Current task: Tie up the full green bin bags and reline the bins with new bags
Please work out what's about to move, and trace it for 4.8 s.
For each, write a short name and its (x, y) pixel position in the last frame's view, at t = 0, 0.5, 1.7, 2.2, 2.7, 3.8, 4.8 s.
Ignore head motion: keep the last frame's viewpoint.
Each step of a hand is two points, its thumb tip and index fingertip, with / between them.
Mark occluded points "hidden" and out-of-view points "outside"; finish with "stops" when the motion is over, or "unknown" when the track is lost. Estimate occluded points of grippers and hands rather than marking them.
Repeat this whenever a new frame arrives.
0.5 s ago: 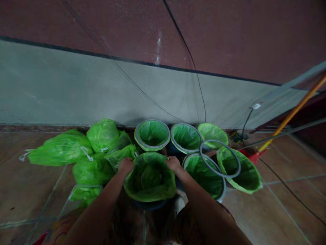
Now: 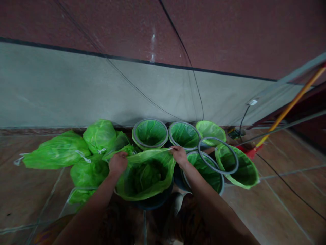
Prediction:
green drawstring bin bag: (146, 176) (148, 176) (148, 176) (147, 179) (149, 178) (154, 185) (154, 183)
left hand: (123, 159)/(127, 156) (138, 158)/(137, 155) (118, 158)/(117, 159) unknown
right hand: (170, 150)/(167, 150) (170, 161)/(172, 155) (183, 178)/(179, 173) (170, 162)/(170, 161) (172, 153)/(170, 154) (161, 149)/(160, 152) (163, 143)/(157, 147)

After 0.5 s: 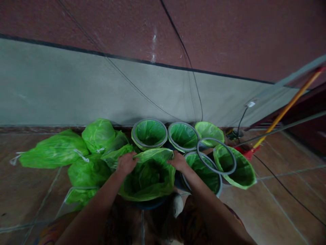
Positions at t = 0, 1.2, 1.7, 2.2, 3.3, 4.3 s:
green drawstring bin bag: (147, 176) (147, 176) (146, 179) (148, 177) (153, 185) (153, 183)
left hand: (137, 158)/(136, 154) (117, 158)/(116, 159) unknown
right hand: (169, 161)/(171, 155) (181, 178)/(178, 174) (169, 162)/(169, 161) (172, 153)/(169, 154) (161, 148)/(160, 152) (162, 143)/(157, 147)

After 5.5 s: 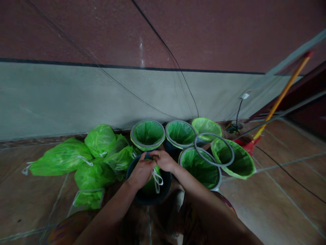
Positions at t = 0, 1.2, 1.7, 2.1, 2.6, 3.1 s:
left hand: (150, 170)/(156, 171) (151, 159)/(149, 163) (143, 165)/(144, 168) (141, 165)/(141, 170) (151, 165)/(151, 164) (150, 160)/(152, 163)
right hand: (153, 157)/(147, 157) (153, 156)/(151, 157) (161, 148)/(159, 155) (163, 154)/(165, 160) (150, 151)/(151, 159) (152, 164)/(146, 161)

